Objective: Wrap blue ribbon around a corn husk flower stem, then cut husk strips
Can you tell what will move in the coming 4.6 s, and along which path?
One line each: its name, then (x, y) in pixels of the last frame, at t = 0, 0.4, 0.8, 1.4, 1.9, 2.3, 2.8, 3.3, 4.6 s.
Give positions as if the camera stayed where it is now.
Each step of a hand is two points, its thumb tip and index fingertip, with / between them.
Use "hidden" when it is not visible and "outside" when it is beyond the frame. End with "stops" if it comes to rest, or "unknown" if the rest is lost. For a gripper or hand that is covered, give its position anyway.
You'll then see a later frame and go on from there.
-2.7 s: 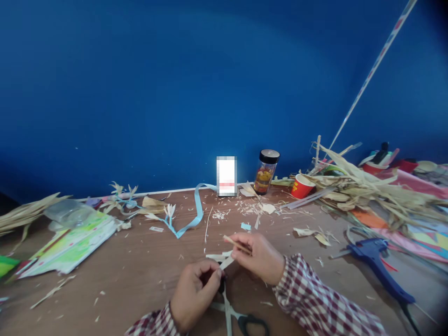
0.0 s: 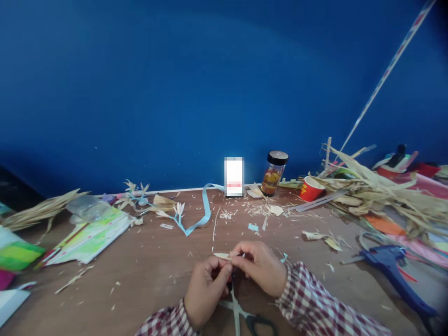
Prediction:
thin wooden stick: (227, 257) (249, 227) (248, 229) (246, 229) (245, 233) (244, 230) (242, 235) (234, 243) (238, 237)
pale corn husk strip: (230, 259) (219, 253) (183, 240) stops
pale corn husk strip: (222, 256) (222, 256) (222, 256) (230, 253) (237, 251) (231, 233) (234, 232) (235, 246) (223, 233)
left hand: (233, 263)/(231, 272) (216, 261)/(219, 268) (174, 243)/(179, 235) (236, 255)/(236, 252) (232, 254)/(235, 254) (232, 238)/(232, 235) (239, 241)/(236, 242) (241, 248)/(239, 247) (227, 244)/(227, 241)
right hand: (232, 259)/(230, 265) (254, 229)/(251, 232) (255, 230)/(251, 233) (253, 231)/(249, 233) (252, 233)/(248, 236) (252, 232)/(248, 234) (250, 236)/(244, 237) (243, 245)/(235, 244) (246, 240)/(242, 221)

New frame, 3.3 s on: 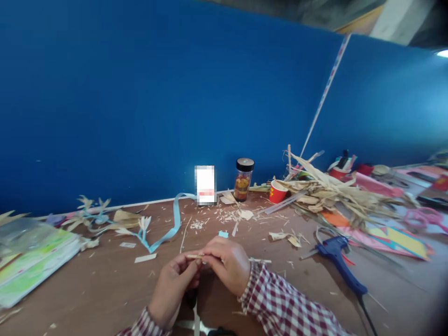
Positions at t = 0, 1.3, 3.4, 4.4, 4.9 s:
thin wooden stick: (197, 256) (201, 248) (218, 227) (208, 254) (199, 262)
pale corn husk strip: (199, 259) (190, 246) (198, 262) (195, 256) (199, 254)
left hand: (204, 259)/(204, 259) (192, 257)/(194, 254) (196, 272)/(195, 261) (197, 263)/(198, 266) (198, 264)/(198, 265)
right hand: (206, 256)/(198, 256) (208, 250)/(206, 231) (220, 232)/(219, 235) (203, 264)/(205, 262) (202, 263)/(200, 259)

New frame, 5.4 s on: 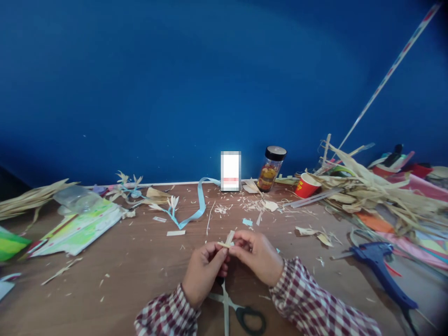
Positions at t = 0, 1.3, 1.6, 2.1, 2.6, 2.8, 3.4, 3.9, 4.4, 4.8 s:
thin wooden stick: (227, 245) (228, 246) (228, 245) (232, 234) (227, 245) (228, 245) (239, 226) stops
pale corn husk strip: (230, 239) (230, 241) (228, 248) (221, 230) (228, 236) (229, 243) (198, 234) (167, 234) (163, 239) (166, 238)
left hand: (230, 248)/(231, 255) (231, 250)/(231, 261) (230, 253)/(229, 269) (222, 241)/(226, 245) (229, 249)/(230, 259) (230, 252)/(231, 262) (195, 245)/(199, 245) (163, 236)/(170, 231) (164, 239)/(168, 237) (211, 253)/(212, 251)
right hand: (231, 248)/(228, 243) (231, 246)/(224, 246) (231, 245)/(228, 251) (238, 234)/(232, 230) (230, 246)/(228, 249) (230, 244)/(229, 252) (247, 227)/(240, 227) (244, 231)/(238, 230) stops

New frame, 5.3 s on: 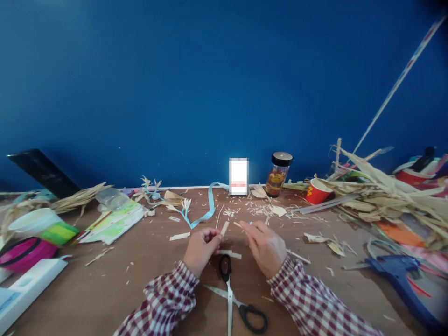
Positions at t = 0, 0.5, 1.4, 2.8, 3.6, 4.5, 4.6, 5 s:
thin wooden stick: (240, 226) (233, 240) (230, 244) (236, 238) (239, 243) (242, 239) (243, 237) (231, 242)
pale corn husk strip: (224, 230) (234, 236) (230, 247) (236, 245) (231, 243) (235, 248) (235, 244) (232, 238)
left hand: (223, 235)/(223, 237) (236, 243)/(234, 245) (236, 246)/(235, 255) (239, 251)/(239, 263) (232, 243)/(231, 248) (238, 249)/(236, 253) (235, 246)/(234, 251) (232, 243)/(232, 248)
right hand: (249, 233)/(241, 223) (239, 241)/(233, 244) (238, 244)/(228, 243) (244, 236)/(239, 236) (238, 249)/(232, 242) (241, 240)/(241, 247) (241, 238)/(241, 244) (237, 242)/(234, 247)

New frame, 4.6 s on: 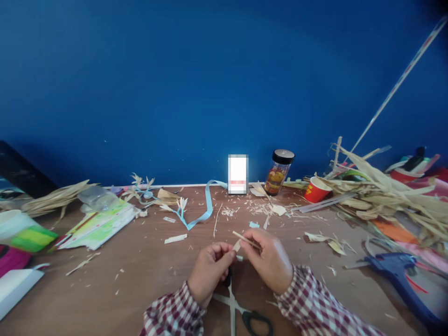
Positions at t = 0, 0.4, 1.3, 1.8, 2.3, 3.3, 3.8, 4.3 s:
thin wooden stick: (246, 239) (233, 244) (233, 244) (232, 246) (230, 248) (233, 244) (253, 221) (240, 252)
pale corn husk strip: (237, 246) (234, 241) (234, 248) (232, 242) (235, 242) (236, 250) (239, 245) (228, 248)
right hand: (244, 240)/(243, 246) (240, 244)/(236, 250) (242, 242)/(237, 249) (240, 245)/(233, 237) (238, 247)/(234, 251) (239, 245)/(235, 253) (254, 227)/(249, 223) (238, 253)/(234, 248)

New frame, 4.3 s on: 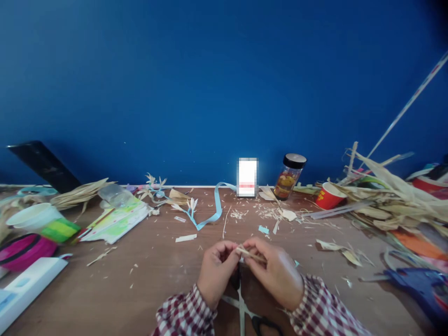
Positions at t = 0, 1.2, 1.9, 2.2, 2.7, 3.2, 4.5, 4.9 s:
thin wooden stick: (251, 255) (245, 245) (242, 249) (259, 227) (255, 235) (254, 237) (248, 241) (243, 246)
pale corn husk strip: (239, 250) (241, 244) (243, 254) (251, 261) (185, 232) stops
pale corn husk strip: hidden (240, 264) (240, 264) (240, 264) (240, 264) (241, 273) (250, 248) (245, 248)
left hand: (244, 249)/(243, 254) (241, 246)/(241, 249) (246, 253)/(246, 260) (243, 262)/(244, 271) (181, 235)/(185, 233) (224, 256)/(227, 254) (250, 247)/(248, 252) (248, 251)/(246, 257)
right hand: (248, 255)/(244, 251) (253, 248)/(243, 238) (247, 250)/(241, 253) (263, 233)/(258, 232) (260, 237)/(256, 236) (260, 238)/(256, 239) (253, 242)/(250, 246) (249, 246)/(246, 252)

